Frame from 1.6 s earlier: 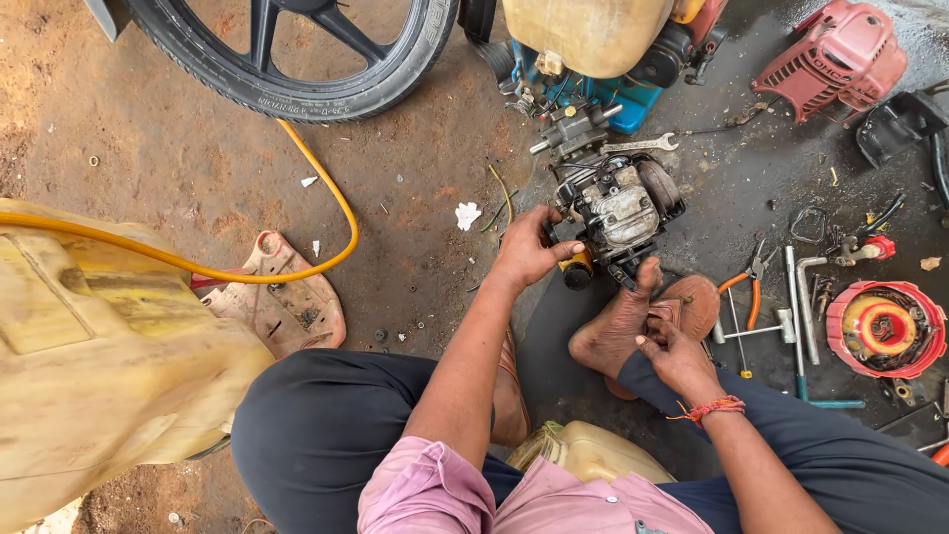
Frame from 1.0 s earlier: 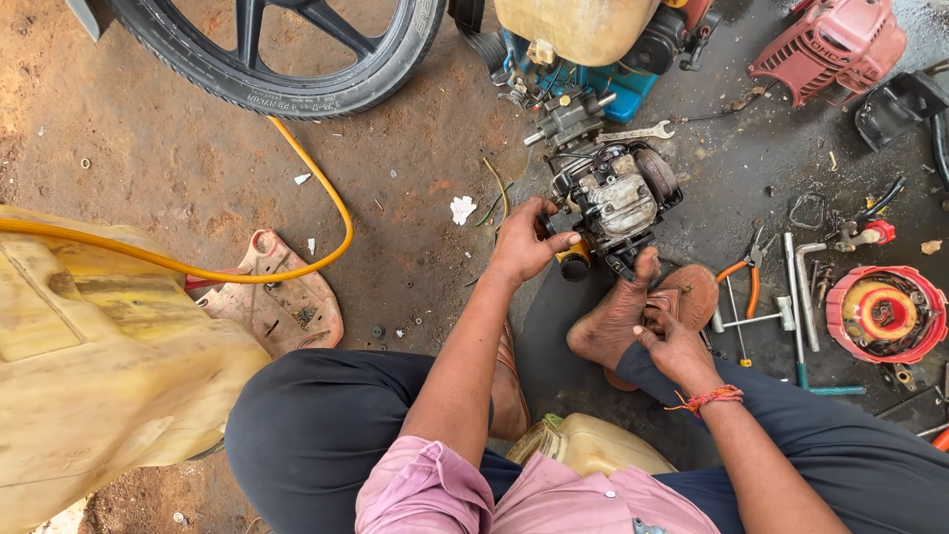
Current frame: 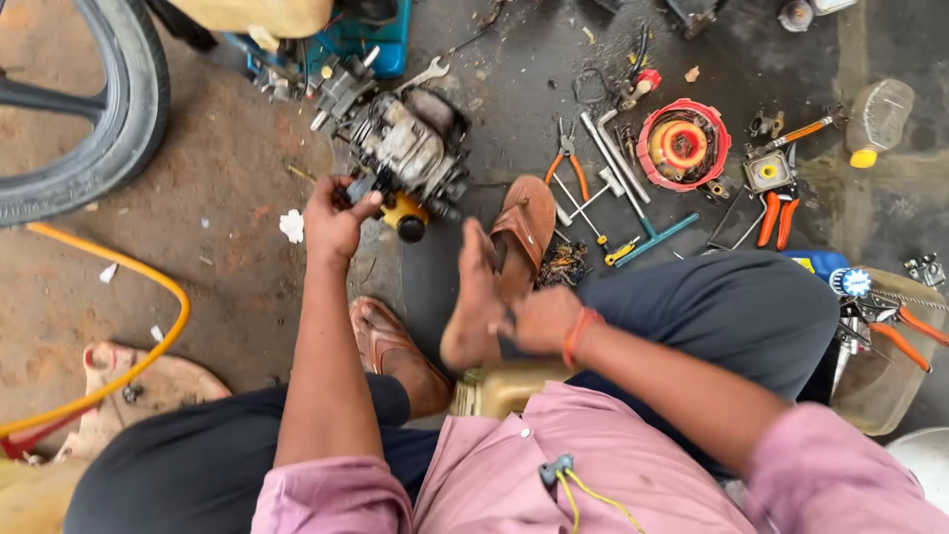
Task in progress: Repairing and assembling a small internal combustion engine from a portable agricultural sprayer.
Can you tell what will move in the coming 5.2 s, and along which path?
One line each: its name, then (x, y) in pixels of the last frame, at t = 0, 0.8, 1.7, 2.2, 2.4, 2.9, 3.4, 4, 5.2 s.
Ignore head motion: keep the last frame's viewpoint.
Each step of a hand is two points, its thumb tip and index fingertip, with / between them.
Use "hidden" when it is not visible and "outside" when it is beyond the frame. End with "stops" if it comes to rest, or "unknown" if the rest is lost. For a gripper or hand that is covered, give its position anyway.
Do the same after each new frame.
small metal sprayer engine: (403, 150) (410, 152) (406, 112) (382, 126) (373, 147) (405, 134) (412, 129) (411, 129) (417, 134)
green-handled screwdriver: hidden hidden (684, 324) (618, 286) (588, 269) (496, 217) (472, 205) (464, 207) (461, 211)
left hand: (380, 196)/(353, 188) (378, 209)/(354, 193) (364, 161)/(347, 145) (344, 183)/(324, 172) (346, 200)/(323, 196) (381, 194)/(349, 180) (389, 196)/(358, 181) stops
right hand: (493, 323)/(527, 309) (824, 275)/(792, 268) (718, 349)/(726, 344) (830, 403)/(830, 397) unknown

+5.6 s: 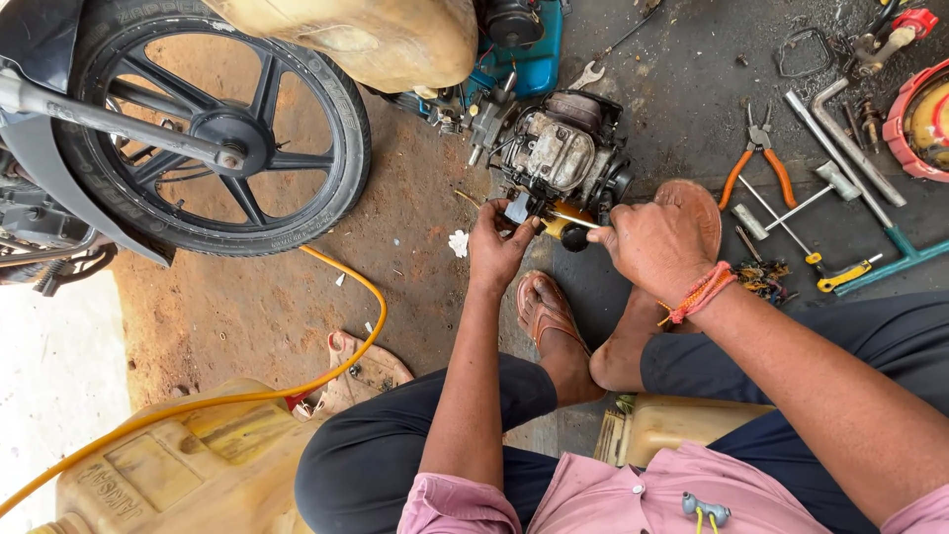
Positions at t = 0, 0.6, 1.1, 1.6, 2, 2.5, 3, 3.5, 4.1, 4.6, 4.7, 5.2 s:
right hand: (594, 240)/(627, 229) (593, 241)/(629, 227) (597, 247)/(627, 221) (594, 242)/(627, 225) (597, 242)/(626, 228) (594, 240)/(626, 232) (593, 236)/(626, 241) (593, 235)/(625, 239) (595, 238)/(623, 239) (610, 248)/(616, 228) (612, 253)/(608, 231) (609, 256)/(599, 250)

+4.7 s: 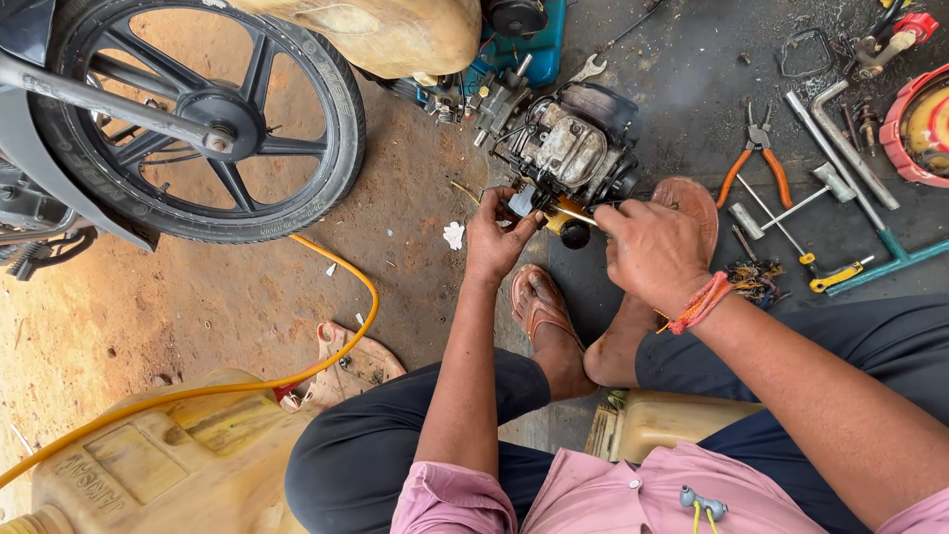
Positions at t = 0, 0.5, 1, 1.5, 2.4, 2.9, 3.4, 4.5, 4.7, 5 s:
right hand: (611, 250)/(608, 228) (609, 253)/(600, 246) (606, 243)/(611, 240) (622, 247)/(625, 223) (623, 251)/(630, 225) (609, 246)/(638, 226) (618, 246)/(638, 220) (602, 248)/(637, 232) (609, 249)/(635, 226) (602, 240)/(633, 242)

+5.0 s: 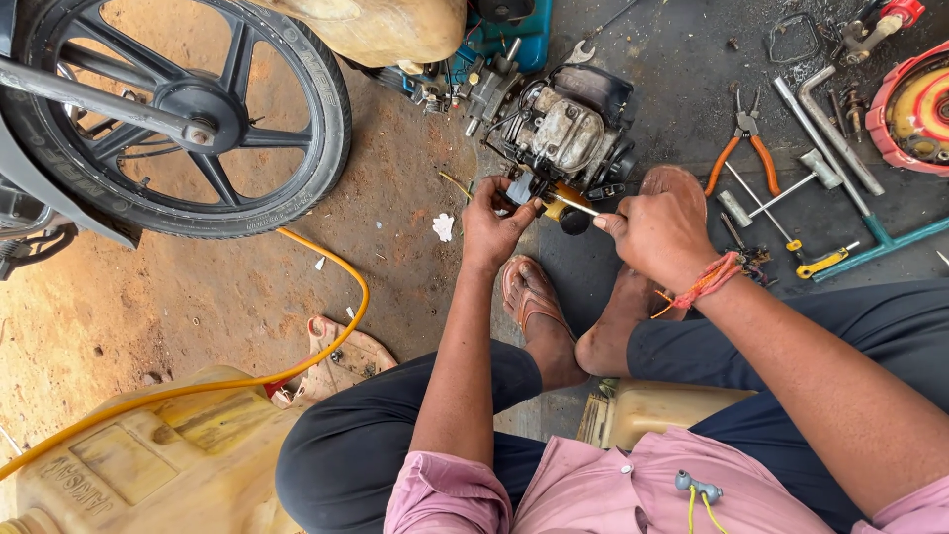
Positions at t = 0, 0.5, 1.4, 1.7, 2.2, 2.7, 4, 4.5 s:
right hand: (595, 227)/(626, 227) (594, 226)/(626, 223) (609, 237)/(615, 220) (601, 236)/(614, 229) (600, 225)/(619, 233) (597, 241)/(623, 225) (592, 238)/(609, 243) (593, 241)/(618, 225)

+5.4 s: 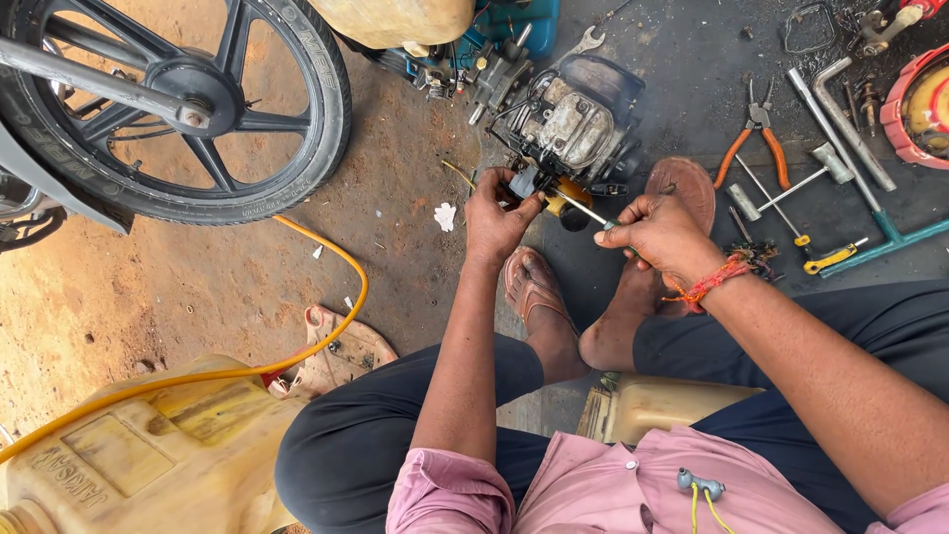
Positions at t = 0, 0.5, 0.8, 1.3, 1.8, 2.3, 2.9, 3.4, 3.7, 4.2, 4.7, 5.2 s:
small metal sprayer engine: (575, 125) (575, 126) (578, 127) (580, 128) (583, 131) (586, 133) (589, 134) (594, 136) (596, 138) (599, 142) (597, 136) (598, 134)
green-handled screwdriver: (605, 223) (605, 229) (606, 232) (608, 234) (608, 235) (609, 239) (610, 239) (615, 240) stops
left hand: (540, 198)/(516, 184) (538, 199)/(515, 185) (539, 200)/(515, 185) (540, 201)/(517, 185) (540, 201)/(518, 185) (543, 201)/(520, 184) (546, 203)/(521, 183) (549, 204)/(525, 182) (552, 208)/(528, 183) stops
right hand: (599, 238)/(617, 232) (598, 223)/(611, 241) (600, 219)/(605, 243) (602, 219)/(606, 243) (603, 220)/(606, 247) (608, 221)/(604, 250) (606, 223)/(607, 249) (607, 241)/(614, 237) (611, 243)/(616, 236) (616, 257)/(632, 244) (615, 248)/(640, 236) (618, 232)/(625, 251)

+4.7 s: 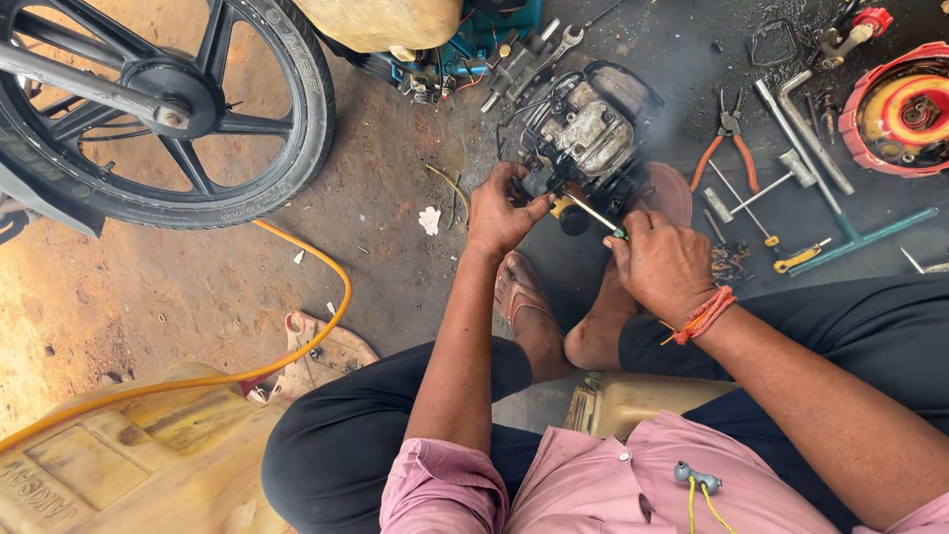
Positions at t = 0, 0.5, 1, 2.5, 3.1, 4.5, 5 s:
green-handled screwdriver: (615, 230) (613, 233) (616, 237) (613, 240) (616, 242) (616, 228) (720, 208)
right hand: (610, 244)/(634, 232) (612, 228)/(618, 247) (615, 226)/(618, 249) (614, 225)/(612, 251) (617, 223)/(612, 252) (603, 235)/(630, 231) (701, 215)/(736, 205)

